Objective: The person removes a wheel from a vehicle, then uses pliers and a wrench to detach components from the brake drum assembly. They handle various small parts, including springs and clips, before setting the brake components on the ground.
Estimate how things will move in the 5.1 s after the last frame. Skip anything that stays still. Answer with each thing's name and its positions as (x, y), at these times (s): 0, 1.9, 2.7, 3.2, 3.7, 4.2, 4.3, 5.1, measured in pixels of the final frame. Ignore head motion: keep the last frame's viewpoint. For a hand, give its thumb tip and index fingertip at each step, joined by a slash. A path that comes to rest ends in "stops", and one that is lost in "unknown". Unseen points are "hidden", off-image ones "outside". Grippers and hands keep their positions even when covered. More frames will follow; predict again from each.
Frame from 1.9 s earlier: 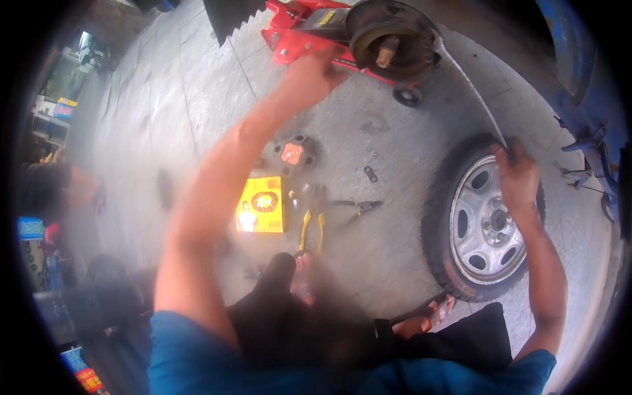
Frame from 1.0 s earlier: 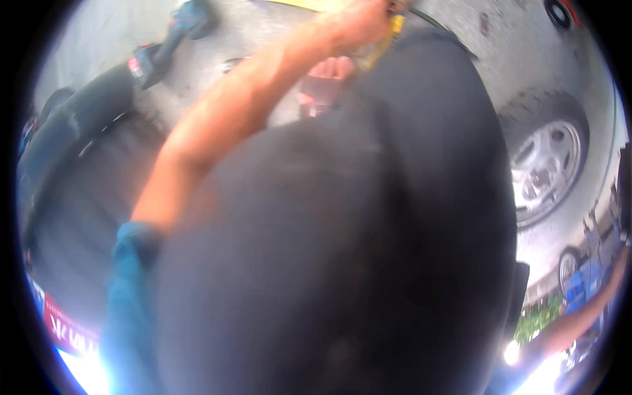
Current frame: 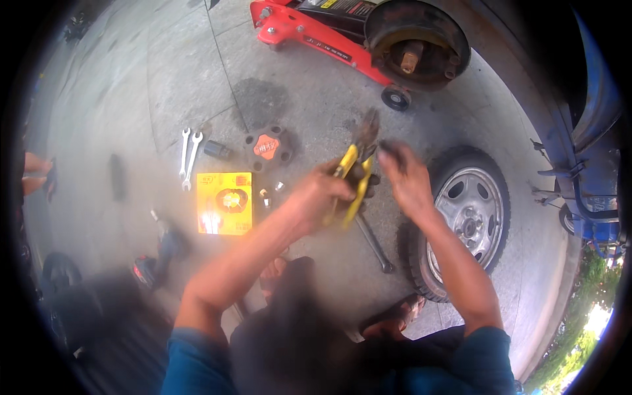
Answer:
yellow-handled pliers: (359, 158) (390, 103) (371, 102) (358, 69) (341, 179) (327, 181) stops
long combination wrench: (371, 240) (371, 240) (371, 240) (371, 240) (371, 240) (371, 240) (371, 240) (363, 223)
left hand: (362, 191)/(366, 171) (382, 139)/(403, 114) (384, 132)/(391, 121) (329, 121)/(332, 116) (339, 212)/(335, 204) (387, 57)/(364, 38) (386, 55)/(363, 38) (310, 202)/(312, 185)
right hand: (381, 155)/(388, 144) (430, 93)/(424, 101) (381, 107)/(386, 106) (338, 74)/(329, 79) (415, 101)/(406, 102) (402, 79)/(394, 90) (401, 79)/(393, 90) (363, 234)/(373, 222)

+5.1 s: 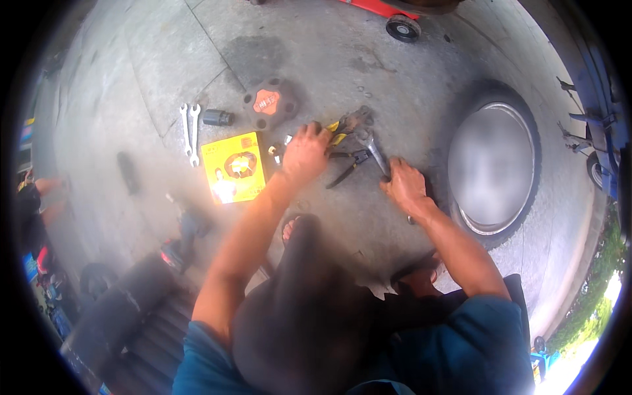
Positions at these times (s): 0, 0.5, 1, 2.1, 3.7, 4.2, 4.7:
yellow-handled pliers: (342, 126) (318, 120) stops
long combination wrench: (384, 170) (392, 154) (392, 154) (411, 114) (530, 53) (523, 31) (507, 47)
wheel with silver rim: (491, 166) (492, 167) (507, 182) (543, 178) stops
left hand: (325, 151)/(326, 134) (352, 180)/(351, 160) (327, 172)/(330, 160) (347, 165)/(345, 157) (509, 40)/(507, 44) (513, 28)/(510, 38) (466, 64)/(451, 41)
right hand: (387, 180)/(396, 166) (428, 185)/(429, 170) (469, 245)/(467, 235) (441, 148)/(444, 144) (526, 94)/(530, 91) (534, 64)/(535, 59) (524, 87)/(529, 96)

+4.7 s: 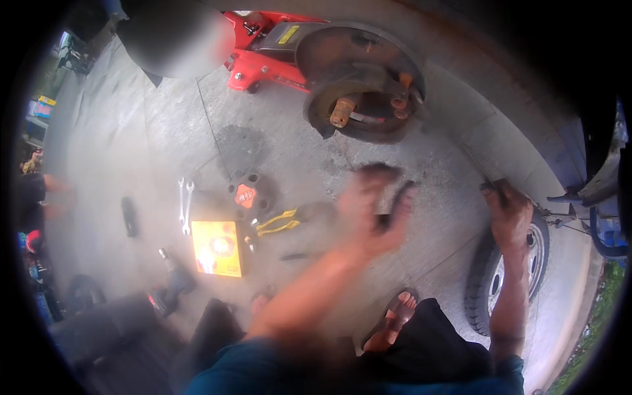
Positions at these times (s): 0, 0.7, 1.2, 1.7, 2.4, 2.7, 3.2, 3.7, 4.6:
long combination wrench: (464, 153) (456, 144) (445, 178) (432, 210) stops
pair of curved brake shoes: (359, 103) (360, 95) (359, 94) (363, 102) (362, 108) (340, 134) (360, 244) (278, 282) (129, 234)
left hand: (407, 186)/(390, 166) (308, 81)/(307, 57) (303, 89)/(308, 60) (346, 83)/(344, 47) (316, 90)/(332, 64) (297, 146)/(285, 115) (355, 244)/(355, 226) (292, 268)/(300, 252) (184, 269)/(183, 263)
right hand: (488, 188)/(496, 194) (463, 181)/(466, 178) (374, 143)/(391, 125) (379, 132)/(381, 126) (382, 129)/(380, 131) (392, 124)/(392, 121) (384, 210)/(385, 199) (305, 246)/(308, 244) (311, 221)/(316, 207)

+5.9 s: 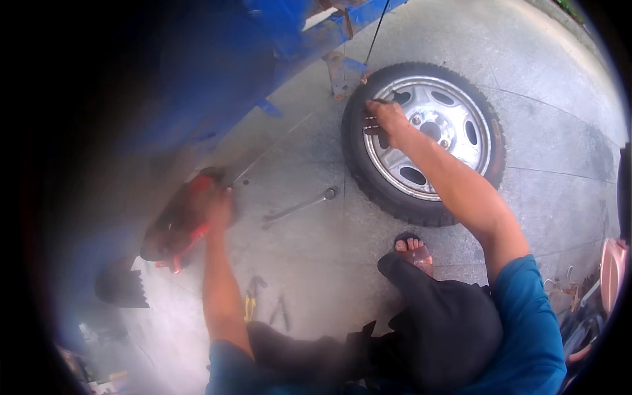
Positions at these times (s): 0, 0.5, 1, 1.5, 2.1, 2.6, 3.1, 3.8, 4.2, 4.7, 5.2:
left hand: (232, 193)/(222, 184) (235, 194)/(230, 191) (236, 193)/(230, 193) (234, 193)/(229, 194) (232, 197)/(228, 197) (240, 192)/(229, 192) (224, 203)/(220, 201) (264, 316)/(259, 308) (229, 341)/(226, 332) outside unknown
right hand: (366, 103)/(363, 107) (355, 83)/(353, 92) (362, 92)/(365, 97) (357, 90)/(365, 94) (357, 88)/(371, 88) (371, 93)/(373, 100) (382, 110)/(387, 111) (233, 219)/(223, 207) (169, 331)/(159, 325) (92, 366)/(79, 353) (105, 369)/(100, 360)

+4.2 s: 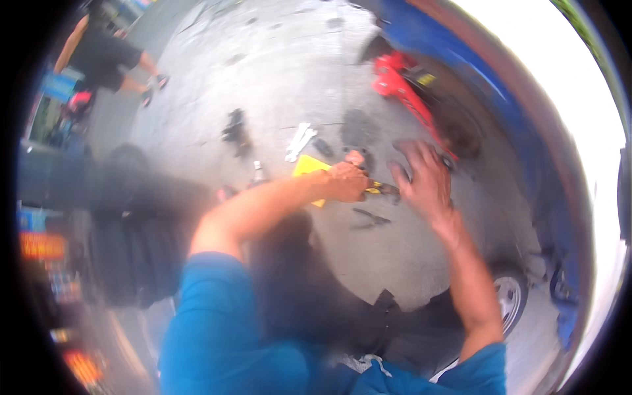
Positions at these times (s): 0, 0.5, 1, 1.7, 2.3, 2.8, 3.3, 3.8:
left hand: (355, 198)/(359, 188) (144, 240)/(146, 232) (78, 143)/(76, 136) (91, 141)/(94, 150) (82, 115)/(83, 118) (54, 81)/(55, 80) (63, 101)/(64, 100) (73, 159)/(74, 162)
right hand: (393, 166)/(396, 148) (298, 5)/outside (212, 1)/outside (117, 68)/(123, 66) (122, 65)/(126, 64) (91, 82)/(94, 81) (102, 94)/(105, 92) (62, 117)/(63, 116)

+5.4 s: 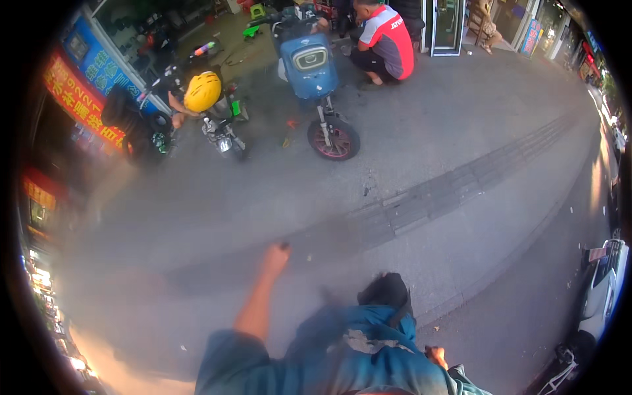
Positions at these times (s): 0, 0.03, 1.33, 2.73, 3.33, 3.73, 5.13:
orange plastic bottle: hidden hidden (354, 60) (354, 60) (353, 62) (338, 49) (408, 6)
left hand: (288, 249)/(284, 245) (290, 240)/(286, 236) (336, 40)/(332, 37) (314, 55)/(304, 55) (319, 59)/(309, 61) (301, 37)/(292, 31) (450, 41)/(462, 37)
right hand: (429, 343)/(430, 347) (429, 341)/(430, 345) (384, 63)/(383, 65) (357, 57)/(359, 55) (355, 59)/(359, 59) (338, 42)/(343, 43) outside

